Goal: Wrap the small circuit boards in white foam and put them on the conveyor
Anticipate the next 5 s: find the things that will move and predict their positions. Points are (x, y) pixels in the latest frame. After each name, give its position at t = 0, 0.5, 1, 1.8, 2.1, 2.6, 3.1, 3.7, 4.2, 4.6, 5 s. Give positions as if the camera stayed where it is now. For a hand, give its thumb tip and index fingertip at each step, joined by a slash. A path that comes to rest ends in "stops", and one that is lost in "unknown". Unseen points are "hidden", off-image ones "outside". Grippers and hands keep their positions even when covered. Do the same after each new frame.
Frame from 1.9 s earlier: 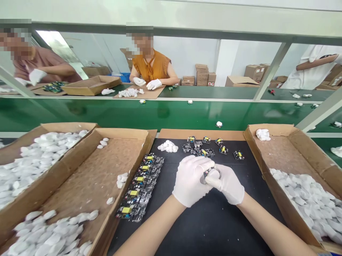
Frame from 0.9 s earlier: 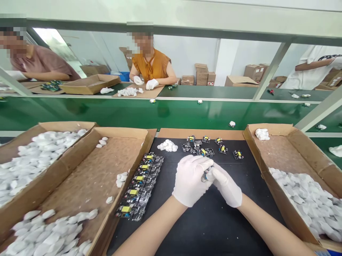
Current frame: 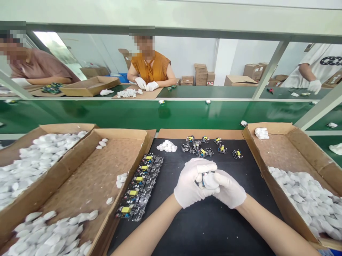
small circuit board with white foam: (208, 181) (206, 175) (204, 172) (205, 175) (206, 175) (203, 172) (205, 169) (204, 175) (207, 175) stops
left hand: (222, 187)/(217, 169) (221, 187)/(217, 161) (213, 173)/(210, 163) (208, 170)/(210, 163) (208, 169)/(211, 164) (206, 172)/(208, 161) (210, 179)/(211, 159) (206, 173)/(207, 163) (211, 174)/(212, 163) (213, 177)/(215, 163) (217, 185)/(215, 163)
right hand: (216, 174)/(216, 189) (216, 169)/(203, 177) (210, 174)/(202, 180) (208, 173)/(206, 183) (207, 174)/(208, 182) (203, 177)/(201, 178) (210, 166)/(202, 173) (211, 166)/(202, 181) (209, 170)/(200, 169) (212, 169)/(203, 175) (213, 165)/(210, 178)

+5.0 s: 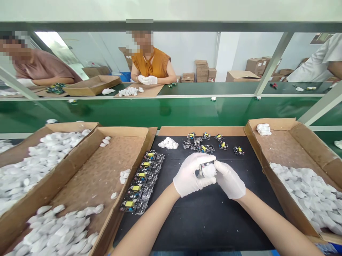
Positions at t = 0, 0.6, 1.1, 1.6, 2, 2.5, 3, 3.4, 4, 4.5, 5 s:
small circuit board with white foam: (207, 170) (208, 171) (210, 175) (208, 176) (209, 177) (209, 177) (208, 175) (208, 171) stops
left hand: (217, 180)/(215, 159) (215, 184)/(214, 159) (215, 194)/(218, 165) (213, 196)/(218, 167) (214, 195)/(219, 168) (215, 193)/(218, 166) (214, 194)/(217, 165) (216, 186)/(215, 161) (215, 177)/(213, 161) (215, 178)/(215, 162) (214, 176)/(215, 163)
right hand: (213, 161)/(210, 174) (216, 162)/(209, 176) (213, 169)/(216, 181) (213, 174)/(212, 183) (212, 176)/(216, 183) (215, 169)/(217, 182) (214, 169)/(213, 182) (213, 167)/(207, 177) (203, 172)/(202, 175) (202, 174)/(205, 176) (200, 175)/(203, 177)

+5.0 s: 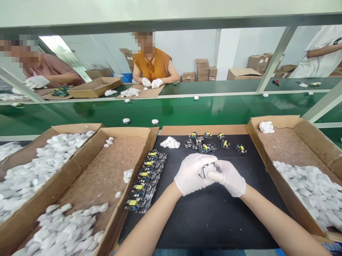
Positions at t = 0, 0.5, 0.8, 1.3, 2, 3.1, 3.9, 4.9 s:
small circuit board with white foam: (208, 170) (209, 169) (210, 170) (211, 164) (227, 132) (223, 115) stops
left hand: (216, 175)/(217, 162) (215, 174)/(216, 159) (213, 173)/(216, 160) (216, 170)/(213, 153) (202, 159)/(204, 152) (197, 165)/(203, 160) (192, 149)/(197, 142) (202, 151)/(203, 147)
right hand: (203, 174)/(206, 176) (213, 160)/(206, 173) (203, 169)/(206, 172) (219, 150)/(208, 160) (226, 136)/(225, 132) (205, 133)/(201, 129) (199, 150)/(198, 146) (208, 161)/(204, 147)

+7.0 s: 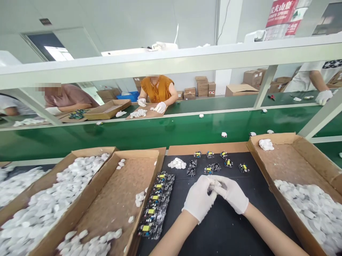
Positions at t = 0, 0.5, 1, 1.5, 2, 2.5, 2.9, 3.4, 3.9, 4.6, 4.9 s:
small black and yellow circuit board: (221, 188) (221, 188) (221, 188) (217, 185) (213, 183) (215, 186) (218, 191) stops
white foam piece: (212, 188) (201, 183) (204, 185) (208, 188) (211, 191) (215, 193) (216, 197) (215, 197) stops
left hand: (213, 190)/(215, 187) (208, 185)/(204, 182) (212, 185)/(211, 178) (216, 190)/(215, 185) (214, 187)/(211, 192) (224, 198)/(213, 175) (225, 199)/(221, 180) (223, 197)/(221, 184) (221, 193)/(221, 183) (224, 196)/(223, 185) (221, 194)/(221, 183)
right hand: (213, 186)/(207, 178) (222, 175)/(220, 172) (226, 169)/(224, 163) (224, 176)/(220, 172) (217, 187)/(212, 171) (218, 190)/(217, 189) (219, 194)/(218, 195) (217, 193)/(216, 199) (220, 187)/(223, 200) (218, 191)/(217, 195) (216, 192)/(215, 194)

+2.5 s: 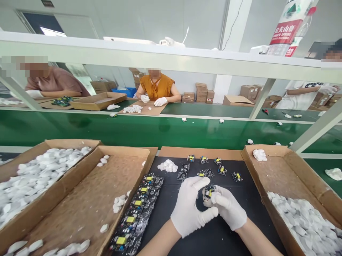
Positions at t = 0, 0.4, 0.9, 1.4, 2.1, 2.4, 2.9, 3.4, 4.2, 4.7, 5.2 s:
small black and yellow circuit board: (209, 193) (212, 200) (210, 203) (208, 203) (209, 205) (210, 202) (209, 200) (209, 198) (208, 200) (210, 205) (208, 203)
left hand: (217, 208)/(208, 182) (217, 209)/(215, 188) (216, 207)/(215, 192) (213, 202)/(215, 190) (217, 206)/(217, 193) (214, 203)/(215, 190) (214, 207)/(215, 191) (215, 206)/(218, 189) (214, 206)/(213, 187) (222, 221)/(217, 196) (213, 205)/(216, 193)
right hand: (211, 198)/(209, 198) (212, 204)/(210, 204) (210, 202)/(208, 209) (214, 195)/(216, 210) (212, 199)/(209, 204) (209, 200)/(207, 203) (211, 196)/(209, 206) (210, 199)/(211, 206) (209, 202)/(206, 205) (217, 203)/(208, 214) (207, 201)/(203, 210)

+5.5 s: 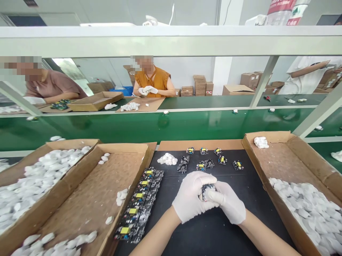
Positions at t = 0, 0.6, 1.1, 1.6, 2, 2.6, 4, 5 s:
left hand: (218, 201)/(215, 181) (220, 204)/(217, 183) (217, 200)/(217, 184) (217, 198)/(216, 183) (214, 218)/(214, 185) (220, 203)/(215, 189) (216, 194)/(212, 179) (214, 190)/(209, 175)
right hand: (205, 192)/(200, 197) (207, 189)/(204, 202) (202, 198)/(200, 201) (207, 190)/(199, 196) (212, 194)/(205, 202) (208, 191)/(201, 196) (210, 185)/(204, 196) (212, 179)/(204, 190)

